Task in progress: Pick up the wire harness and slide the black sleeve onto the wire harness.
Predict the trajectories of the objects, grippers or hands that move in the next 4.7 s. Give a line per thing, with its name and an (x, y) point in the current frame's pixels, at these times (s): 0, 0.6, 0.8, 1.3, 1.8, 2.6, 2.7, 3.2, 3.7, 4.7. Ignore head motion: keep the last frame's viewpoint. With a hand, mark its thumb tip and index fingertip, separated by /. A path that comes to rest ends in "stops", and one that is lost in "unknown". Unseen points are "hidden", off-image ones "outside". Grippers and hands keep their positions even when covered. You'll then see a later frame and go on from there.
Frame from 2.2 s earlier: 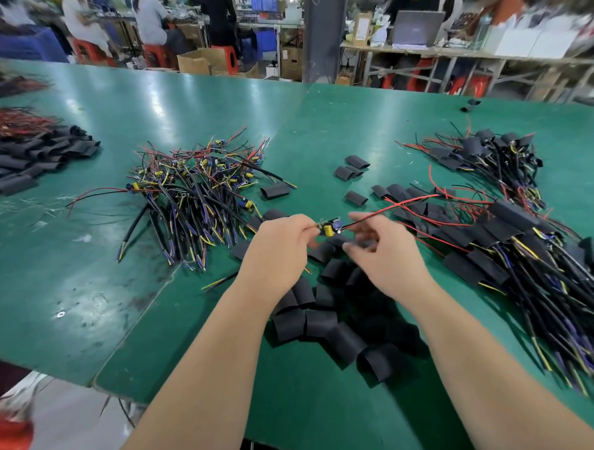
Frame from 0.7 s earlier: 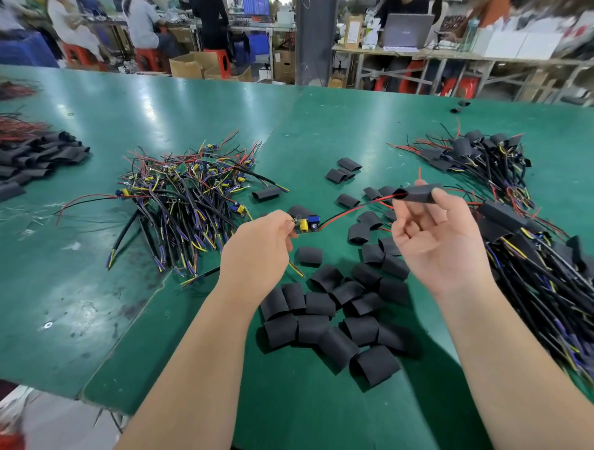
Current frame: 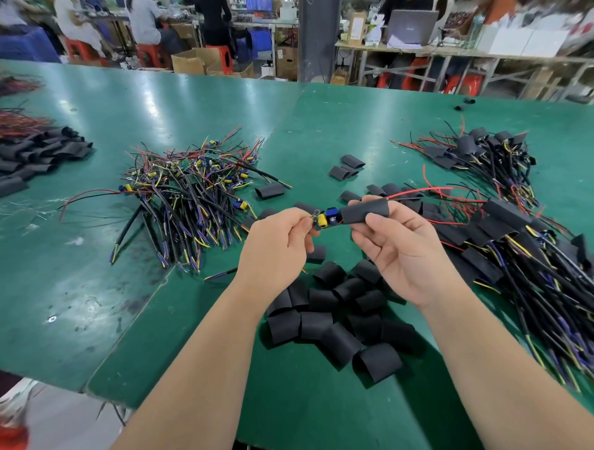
wire harness with circuit board: (328, 218) (339, 220) (340, 224) (418, 172) (499, 200) hidden hidden hidden hidden hidden
black sleeve: (364, 212) (357, 218) (348, 221) (431, 167) (491, 196) (497, 199) stops
wire harness with circuit board: (240, 205) (240, 205) (240, 205) (241, 206) (241, 206) (372, 207) (356, 217) (310, 221) (297, 207) (296, 205)
left hand: (302, 217)/(313, 235) (325, 224)/(325, 228) (324, 230)/(324, 231) (276, 208)/(281, 202) (271, 229)/(252, 249) (309, 217)/(312, 222) (322, 217)/(325, 224) (297, 218)/(296, 222) (280, 208)/(282, 214) (277, 209)/(282, 212)
right hand: (368, 220)/(361, 203) (362, 219)/(354, 212) (353, 226)/(347, 203) (425, 164)/(431, 168) (499, 212)/(496, 192) (390, 201)/(388, 195) (369, 215)/(366, 203) (327, 252)/(327, 236) (317, 276)/(297, 263) (344, 259)/(369, 262)

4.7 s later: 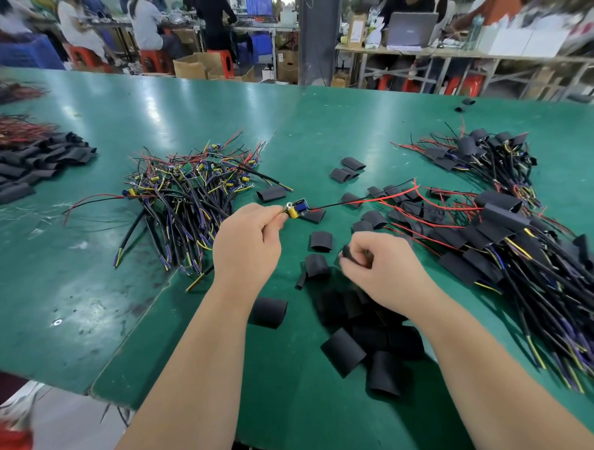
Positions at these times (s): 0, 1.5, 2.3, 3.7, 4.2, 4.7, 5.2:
wire harness with circuit board: (297, 208) (294, 207) (314, 222) (339, 236) (344, 233) (339, 227) (336, 223)
black sleeve: (350, 253) (431, 185) (425, 203) (366, 226) (367, 224) (360, 224) (356, 221)
left hand: (278, 212)/(283, 215) (276, 213)/(281, 213) (294, 222)/(300, 224) (318, 239)/(324, 246) (332, 227)/(328, 240) (328, 217)/(329, 224) (323, 215)/(328, 227)
right hand: (345, 261)/(370, 264) (423, 201)/(430, 173) (424, 214)/(425, 171) (366, 234)/(360, 200) (359, 233)/(357, 203) (367, 226)/(357, 197) (371, 229)/(359, 202)

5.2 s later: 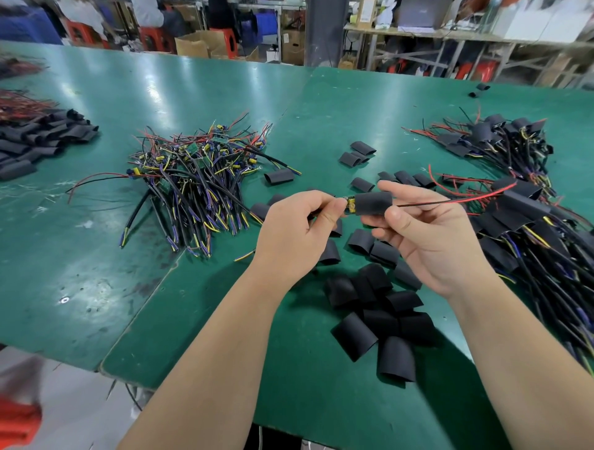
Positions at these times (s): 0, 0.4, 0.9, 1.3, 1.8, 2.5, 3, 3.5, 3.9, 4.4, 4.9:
wire harness with circuit board: (354, 204) (353, 205) (350, 208) (424, 173) (510, 208) hidden hidden hidden hidden hidden hidden
black sleeve: (373, 203) (369, 205) (356, 207) (434, 166) (511, 199) hidden hidden hidden hidden hidden hidden
wire harness with circuit board: hidden hidden hidden hidden hidden hidden hidden hidden (387, 142) (363, 211) (301, 184)
left hand: (337, 197)/(341, 210) (338, 196)/(336, 216) (332, 200)/(334, 204) (298, 190)/(313, 192) (217, 209)/(222, 217) (308, 182)/(288, 154) (303, 166)/(289, 178) (194, 166)/(195, 178) (300, 211)/(305, 218) (353, 221)/(347, 232) (285, 193)/(285, 200)
right hand: (388, 211)/(377, 183) (388, 202)/(369, 193) (369, 214)/(363, 190) (432, 168)/(430, 156) (548, 198)/(538, 204) (447, 195)/(436, 188) (426, 203)/(412, 197) (420, 208)/(408, 202) (385, 209)/(384, 170) (368, 208)/(375, 202) (368, 161)/(377, 143)

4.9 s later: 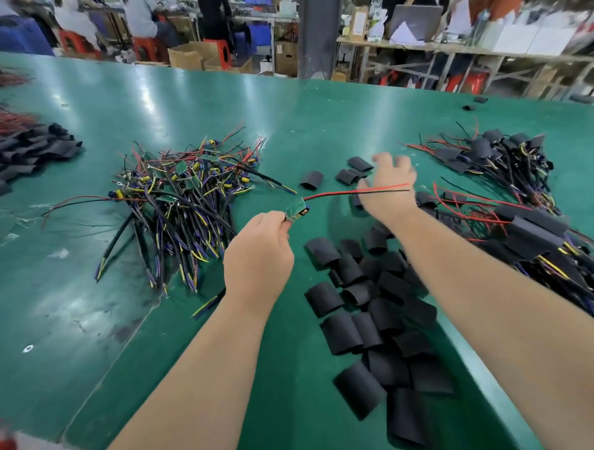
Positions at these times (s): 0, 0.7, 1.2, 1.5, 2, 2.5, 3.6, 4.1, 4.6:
wire harness with circuit board: (297, 209) (269, 190) (269, 190) (274, 191) (324, 234) (376, 254) (346, 233) (356, 256) (372, 282)
black sleeve: hidden hidden hidden hidden hidden hidden (372, 276) (498, 210) (529, 198)
black sleeve: (312, 180) (312, 180) (304, 179) (330, 213) hidden hidden hidden hidden hidden
left hand: (280, 219)/(280, 225) (259, 201)/(267, 208) (260, 200)/(267, 208) (265, 201)/(268, 218) (312, 243)/(304, 268) (359, 266)/(354, 245) (332, 241)/(340, 250) (343, 261)/(349, 271) (354, 284)/(360, 300)
right hand: (367, 181)/(376, 161) (329, 225)/(329, 217) (291, 192)/(294, 177) (323, 225)/(311, 203) (397, 265)/(375, 248) (382, 241)/(388, 249) (356, 288)/(373, 227) (509, 212)/(510, 203) (528, 209)/(535, 187)

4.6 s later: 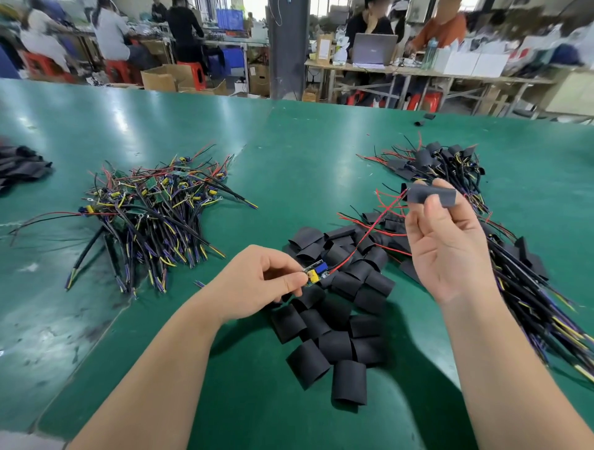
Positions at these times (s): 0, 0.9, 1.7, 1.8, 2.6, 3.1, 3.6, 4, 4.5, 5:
wire harness with circuit board: (317, 272) (317, 275) (315, 257) (314, 256) (313, 259) (344, 225) (458, 226) hidden hidden hidden
black sleeve: (431, 195) (451, 194) (341, 237) (341, 238) (322, 255) (352, 221) (454, 220) (437, 213) hidden hidden
wire harness with circuit board: hidden hidden hidden hidden hidden hidden hidden hidden (149, 211) (352, 222)
left hand: (304, 275)/(306, 287) (304, 279)/(305, 291) (302, 261)/(304, 276) (301, 262)/(302, 277) (301, 264)/(300, 278) (294, 253)/(288, 248) (198, 235)/(181, 211) (189, 238)/(178, 217) (179, 230)/(173, 220) (285, 262)/(309, 251)
right hand: (430, 203)/(435, 186) (461, 191)/(450, 173) (343, 245)/(345, 221) (344, 245)/(348, 221) (316, 267)/(326, 240) (348, 227)/(369, 223) (471, 204)/(471, 194) (450, 222)/(445, 209) (435, 227)/(431, 207) (339, 249)/(337, 217)

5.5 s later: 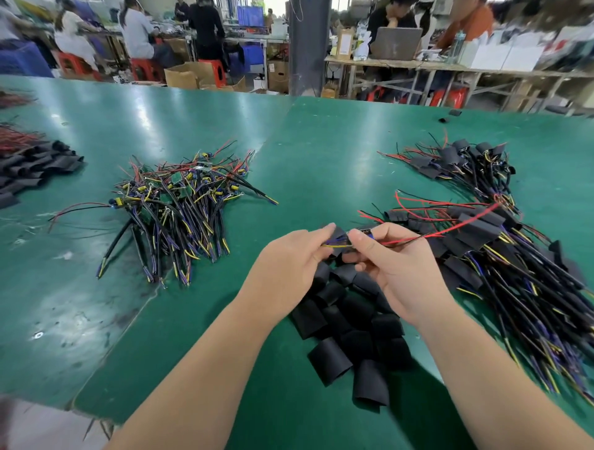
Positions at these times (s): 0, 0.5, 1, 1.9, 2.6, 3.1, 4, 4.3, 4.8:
wire harness with circuit board: (363, 237) (302, 224) (290, 218) (287, 215) (308, 224) (300, 221) (332, 228) (335, 239) (347, 232)
black sleeve: hidden hidden hidden (339, 264) (413, 220) (418, 212) (368, 226) (365, 232) (360, 232)
left hand: (321, 247)/(329, 224) (279, 225)/(282, 235) (268, 227)/(272, 231) (266, 223)/(271, 230) (277, 235)/(291, 236) (272, 229)/(281, 234) (311, 231)/(316, 249) (318, 243)/(315, 261) (321, 237)/(326, 210)
right hand: (354, 238)/(364, 245) (357, 247)/(361, 248) (340, 261)/(310, 217) (335, 264)/(336, 260) (436, 209)/(416, 209) (459, 202)/(417, 205) (369, 229)/(378, 219) (360, 226)/(372, 221) (376, 220)/(365, 228)

